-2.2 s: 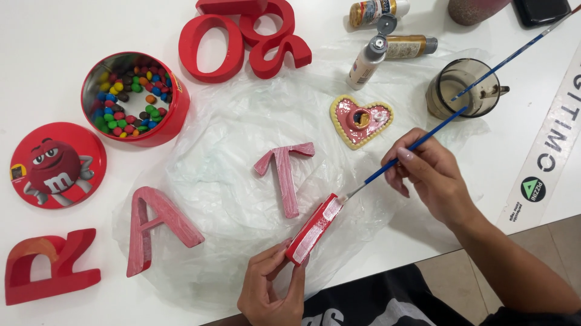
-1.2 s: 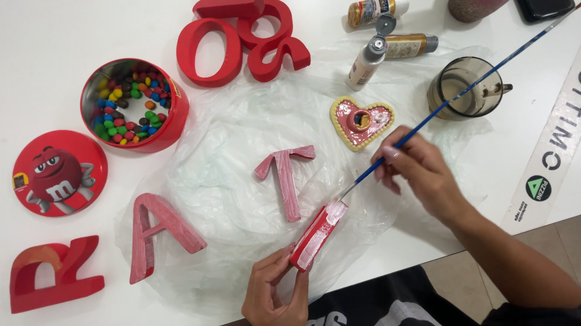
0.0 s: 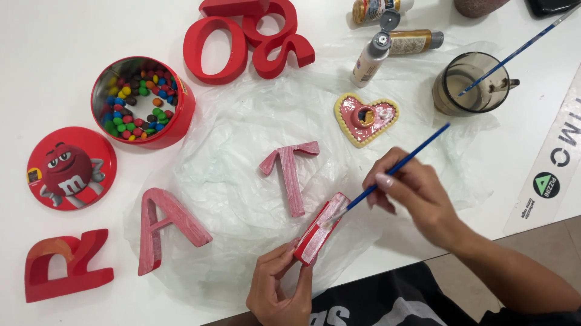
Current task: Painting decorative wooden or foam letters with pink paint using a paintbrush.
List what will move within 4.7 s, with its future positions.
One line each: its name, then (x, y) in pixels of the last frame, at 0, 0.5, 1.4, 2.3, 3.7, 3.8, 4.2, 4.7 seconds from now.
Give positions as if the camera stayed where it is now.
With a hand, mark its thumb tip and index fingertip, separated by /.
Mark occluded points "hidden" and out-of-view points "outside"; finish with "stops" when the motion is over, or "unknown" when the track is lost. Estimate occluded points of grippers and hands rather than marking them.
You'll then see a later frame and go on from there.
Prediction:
blue flat paintbrush: (389, 173) (406, 172) (406, 147) (373, 197) (385, 172) (396, 172) (379, 203) (415, 194)
right hand: (380, 178)/(371, 185) (396, 177)/(385, 183) (399, 148)/(391, 155) (364, 203)/(352, 211) (375, 177)/(365, 183) (380, 180)/(371, 184) (368, 208)/(358, 216) (401, 200)/(394, 203)

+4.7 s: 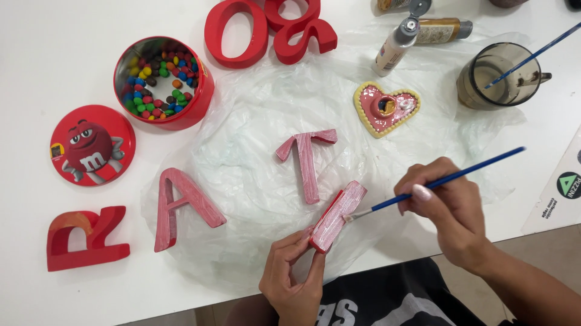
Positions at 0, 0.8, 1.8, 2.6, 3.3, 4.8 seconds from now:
blue flat paintbrush: (434, 184) (454, 169) (436, 150) (417, 166) (422, 181) (447, 189)
left hand: (323, 244)/(311, 242) (319, 242)/(308, 242) (326, 242)/(309, 240) (323, 240)/(310, 241) (324, 244)/(310, 242) (341, 241)/(309, 247)
right hand: (418, 190)/(411, 193) (431, 175)/(424, 175) (417, 156)/(405, 161) (400, 176)/(386, 176) (411, 189)/(395, 190) (424, 202)/(403, 207)

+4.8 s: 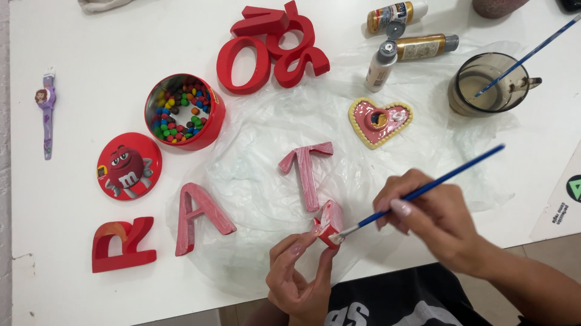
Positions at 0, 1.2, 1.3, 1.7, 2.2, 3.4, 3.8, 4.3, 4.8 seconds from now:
blue flat paintbrush: (418, 192) (395, 183) (399, 177) (387, 180) (401, 183) (438, 228) (439, 225) (422, 216) (437, 215)
left hand: (334, 244)/(299, 248) (331, 252)/(299, 273) (330, 251)/(297, 274) (327, 254)/(296, 279) (327, 255)/(294, 280) (330, 253)/(295, 282) (327, 254)/(293, 283) (324, 254)/(290, 282) (319, 255)/(291, 288)
right hand: (396, 204)/(381, 210) (389, 187)/(374, 197) (392, 183)/(379, 192) (382, 182)/(369, 193) (394, 186)/(379, 197) (406, 229)/(390, 225) (414, 227)/(400, 228) (399, 217)/(386, 219) (414, 215)/(398, 217)

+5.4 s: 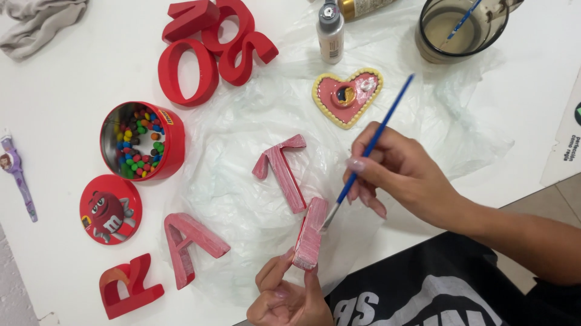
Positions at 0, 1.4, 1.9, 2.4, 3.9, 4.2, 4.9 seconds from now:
blue flat paintbrush: (368, 152) (348, 168) (423, 191) (476, 239) (493, 208) (408, 276) (379, 272)
red letter V with pink paint: (310, 234) (306, 241) (306, 241) (324, 229) (326, 236) (308, 245) (296, 247)
left hand: (307, 263)/(289, 307) (304, 270)/(274, 303) (312, 265)/(270, 305) (343, 242)/(311, 255) (335, 248)/(280, 274) (301, 256)/(251, 271) (281, 258)/(241, 273)
right hand: (353, 162)/(358, 167) (323, 189)/(336, 189) (379, 200)/(371, 205) (411, 244)/(389, 234) (449, 210)/(419, 198) (404, 281)/(377, 262) (357, 268)/(347, 264)

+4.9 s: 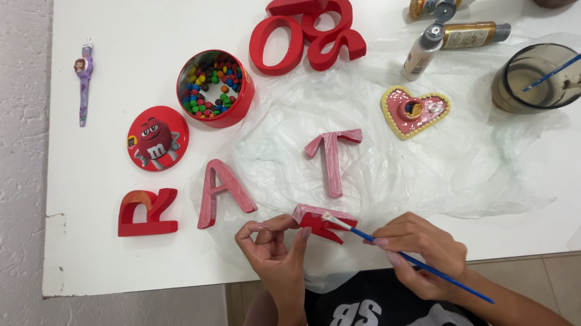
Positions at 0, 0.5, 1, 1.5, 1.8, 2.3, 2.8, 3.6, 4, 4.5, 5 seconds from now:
blue flat paintbrush: (409, 259) (419, 258) (417, 259) (514, 233) (579, 219) outside (560, 236) (473, 209) (458, 196) (440, 193) (460, 201)
red letter V with pink paint: (324, 223) (323, 221) (323, 221) (325, 235) (372, 217) (398, 199) (393, 186) (378, 184) (372, 179) stops
left hand: (307, 229)/(266, 228) (305, 227)/(266, 229) (304, 228)/(266, 231) (313, 228)/(281, 185) (398, 210)/(413, 164) (420, 162)/(445, 169) (346, 207)/(389, 188) (323, 205)/(338, 182) (332, 188)/(351, 181) (349, 201)/(355, 182) (353, 206)/(356, 182)
right hand: (387, 251)/(379, 244) (400, 252)/(388, 243) (401, 254)/(385, 244) (515, 225)/(498, 217) outside/(579, 204) outside (517, 224)/(507, 218) (445, 204)/(433, 198) (438, 191)/(424, 184) (426, 191)/(412, 183) (439, 194)/(424, 189)

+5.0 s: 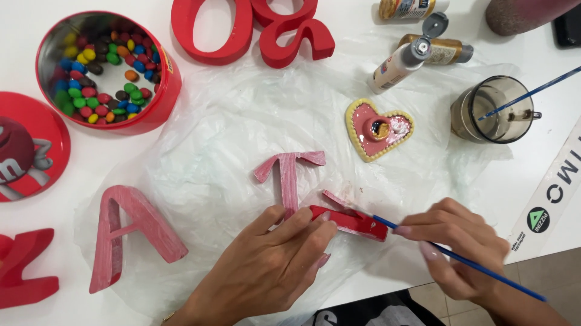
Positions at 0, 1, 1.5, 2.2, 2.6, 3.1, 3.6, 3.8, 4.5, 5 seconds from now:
blue flat paintbrush: (445, 252) (454, 254) (473, 265) (492, 166) (513, 168) (473, 259) (498, 277) (487, 278) (500, 287) (477, 272)
right hand: (423, 241)/(403, 230) (424, 238)/(409, 233) (440, 244)/(422, 238) (453, 140)/(446, 144) (470, 143)/(455, 152) (434, 240)/(407, 230) (453, 252)/(427, 250) (440, 256)/(415, 249) (455, 263)/(430, 257) (444, 257)/(417, 242)

